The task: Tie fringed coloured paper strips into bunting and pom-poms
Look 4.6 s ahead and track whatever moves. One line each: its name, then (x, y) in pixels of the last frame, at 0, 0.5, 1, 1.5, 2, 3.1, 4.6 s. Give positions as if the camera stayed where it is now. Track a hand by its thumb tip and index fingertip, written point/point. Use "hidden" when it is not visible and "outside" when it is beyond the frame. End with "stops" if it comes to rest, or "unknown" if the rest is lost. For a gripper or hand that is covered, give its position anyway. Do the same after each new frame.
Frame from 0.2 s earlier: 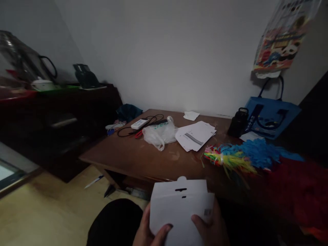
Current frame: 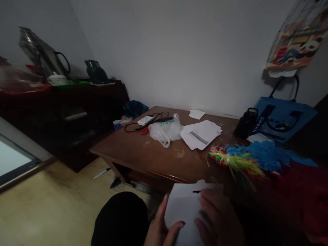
white cardboard packaging sleeve: (189, 215) (183, 223) (185, 227) (188, 230) (190, 230) (191, 243) (186, 242)
left hand: (176, 223)/(168, 196) (182, 228)/(175, 200) (180, 235)/(183, 222) (182, 236)/(186, 233) (182, 237)/(186, 236) (188, 238)/(192, 231) (186, 239)/(190, 227)
right hand: (201, 217)/(202, 198) (181, 219)/(187, 229) (193, 228)/(190, 223) (193, 235)/(191, 217) unknown

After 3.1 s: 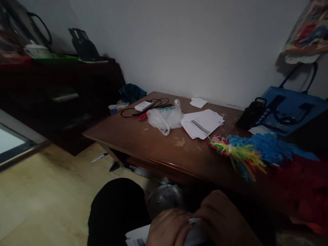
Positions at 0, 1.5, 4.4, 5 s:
white cardboard packaging sleeve: (191, 231) (186, 230) (184, 190) (185, 196)
left hand: (188, 226)/(192, 218) (186, 226)/(189, 214) (205, 232)/(199, 213) (201, 220)/(191, 216)
right hand: (201, 216)/(199, 223) (210, 217)/(205, 224) (190, 215)/(186, 206) (188, 207)/(184, 203)

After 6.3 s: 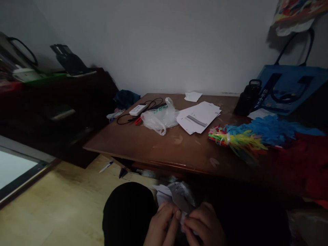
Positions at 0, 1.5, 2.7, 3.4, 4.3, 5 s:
white cardboard packaging sleeve: (177, 205) (174, 210) (174, 212) (174, 215) (177, 215) (176, 212)
left hand: (179, 214)/(179, 227) (184, 226)/(184, 228) (180, 229)/(185, 233) (178, 226)/(178, 232) (184, 225)/(185, 233) (185, 231)/(185, 229)

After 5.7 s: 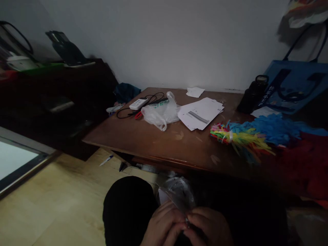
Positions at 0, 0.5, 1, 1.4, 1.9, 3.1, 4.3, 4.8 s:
white cardboard packaging sleeve: (177, 204) (179, 205) (184, 226) (184, 224) (186, 227) (185, 228) (198, 210) (199, 210)
left hand: (184, 228)/(185, 228) (180, 226)/(186, 219) (184, 220)/(191, 221) (180, 223)/(191, 223) (181, 218)/(193, 216) (179, 220)/(190, 216) (170, 207)/(167, 194) (172, 200)/(170, 204)
right hand: (192, 229)/(189, 220) (195, 222)/(190, 218) (198, 226)/(190, 223) (193, 229)/(190, 218) (195, 222)/(189, 221) (195, 222)/(189, 217) unknown

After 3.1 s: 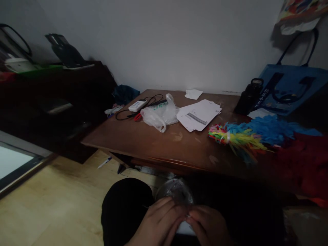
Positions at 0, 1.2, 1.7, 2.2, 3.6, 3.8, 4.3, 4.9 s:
white cardboard packaging sleeve: (184, 226) (196, 208) (198, 209) (197, 209) (195, 217) (187, 211) (178, 215) (176, 216)
left hand: (178, 218)/(189, 214) (169, 206)/(166, 194) (171, 200)/(170, 204) (171, 199)/(172, 203) (174, 197)/(179, 196) (173, 188)/(180, 189) (181, 182)/(192, 180) (187, 178)/(195, 176)

